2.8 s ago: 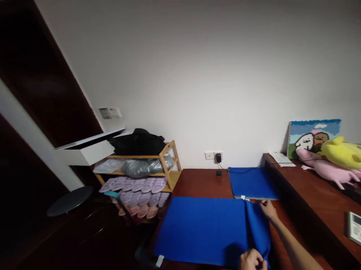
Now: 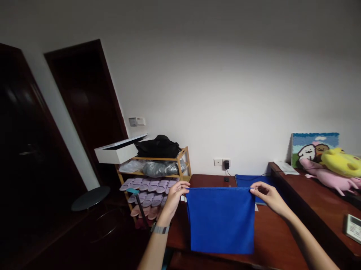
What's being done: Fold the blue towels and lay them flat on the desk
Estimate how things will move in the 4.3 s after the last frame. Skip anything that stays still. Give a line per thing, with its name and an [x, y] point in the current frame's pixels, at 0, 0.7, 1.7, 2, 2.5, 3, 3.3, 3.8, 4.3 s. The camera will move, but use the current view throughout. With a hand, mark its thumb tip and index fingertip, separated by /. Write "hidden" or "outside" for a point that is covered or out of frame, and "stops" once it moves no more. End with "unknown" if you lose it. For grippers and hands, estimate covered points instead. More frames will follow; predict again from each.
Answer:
blue towel: [221, 221] [221, 216] [213, 220] [214, 222] [217, 228] [217, 222] stops
left hand: [188, 190]/[189, 185] [194, 188]/[194, 185] [210, 231]/[208, 225] [216, 231]/[217, 219] [221, 241]/[218, 226] [230, 209]/[230, 203] [224, 207]/[224, 200] [206, 203]/[205, 197] [236, 210]/[236, 201]
right hand: [251, 190]/[251, 190] [251, 192]/[252, 193] [229, 220]/[226, 209] [232, 223]/[236, 214] [234, 211]/[236, 204] stops

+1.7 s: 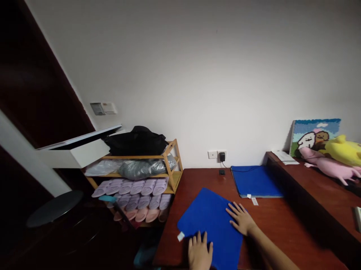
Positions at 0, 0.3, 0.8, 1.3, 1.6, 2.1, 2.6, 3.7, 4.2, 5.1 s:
blue towel: [212, 227] [213, 229] [217, 234] [216, 227] stops
left hand: [208, 239]/[205, 229] [216, 238]/[216, 222] [221, 246]/[217, 229] [230, 209]/[229, 202] [222, 207]/[221, 198] [201, 203]/[199, 196] [236, 209]/[235, 198] [212, 202]/[209, 193] [212, 219]/[209, 208] [239, 229]/[236, 216]
right hand: [229, 222]/[225, 209] [233, 224]/[235, 213] [233, 210]/[234, 200] [234, 207]/[235, 199] [235, 208]/[236, 199] [234, 207]/[235, 199] [235, 209]/[233, 200] [235, 211]/[236, 202] [235, 212]/[236, 203] [239, 230]/[239, 218]

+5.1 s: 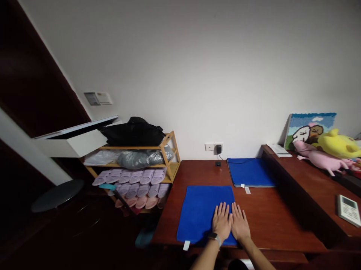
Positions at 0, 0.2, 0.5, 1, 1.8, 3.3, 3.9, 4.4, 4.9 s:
left hand: [230, 214]/[228, 203] [217, 216]/[215, 204] [191, 217]/[187, 207] [192, 228]/[189, 215] [230, 220]/[229, 209] [227, 218]/[227, 208] [190, 217]/[186, 206] [209, 205]/[207, 196] [194, 206]/[190, 198]
right hand: [230, 215]/[231, 205] [230, 214]/[232, 204] [229, 213]/[231, 203] [228, 225]/[230, 213] [230, 230]/[229, 217] [229, 228]/[229, 215] [228, 214]/[229, 203] [228, 210]/[230, 200] [228, 210]/[230, 200]

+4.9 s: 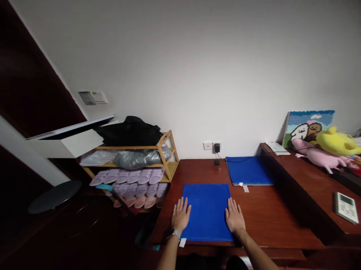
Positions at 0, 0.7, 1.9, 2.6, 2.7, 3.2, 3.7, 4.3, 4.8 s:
left hand: [192, 206]/[189, 197] [193, 205]/[189, 194] [193, 201]/[189, 192] [200, 190]/[198, 183] [194, 189]/[193, 182] [216, 191]/[215, 182] [194, 189]/[190, 183] [215, 192]/[214, 184] [192, 194]/[189, 187]

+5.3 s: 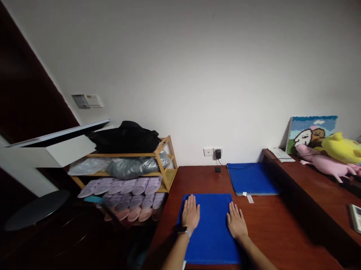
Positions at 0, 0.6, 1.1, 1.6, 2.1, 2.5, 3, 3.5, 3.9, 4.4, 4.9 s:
left hand: [200, 206]/[197, 195] [192, 223]/[186, 212] [193, 223]/[187, 212] [212, 240]/[207, 224] [185, 250]/[180, 235] [187, 243]/[183, 230] [190, 229]/[185, 217] [189, 229]/[183, 217] [189, 228]/[183, 216] [222, 226]/[220, 212] [192, 232]/[188, 219]
right hand: [228, 214]/[230, 204] [228, 213]/[230, 203] [231, 236]/[233, 222] [232, 236]/[234, 222] [234, 248]/[235, 231] [234, 251]/[234, 234] [234, 252]/[234, 235] [230, 226]/[231, 214] stops

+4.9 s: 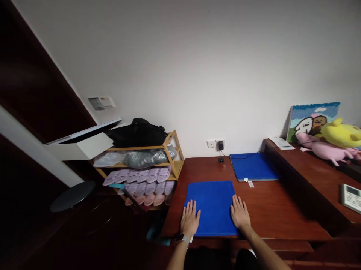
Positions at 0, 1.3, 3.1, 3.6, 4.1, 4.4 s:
stack of folded blue towels: [253, 167] [253, 167] [252, 165] [254, 180] [259, 200] [260, 202]
right hand: [231, 206]/[233, 197] [231, 211]/[233, 200] [241, 179]/[242, 172] [238, 199]/[239, 190] [231, 232]/[229, 218] [225, 240]/[217, 234]

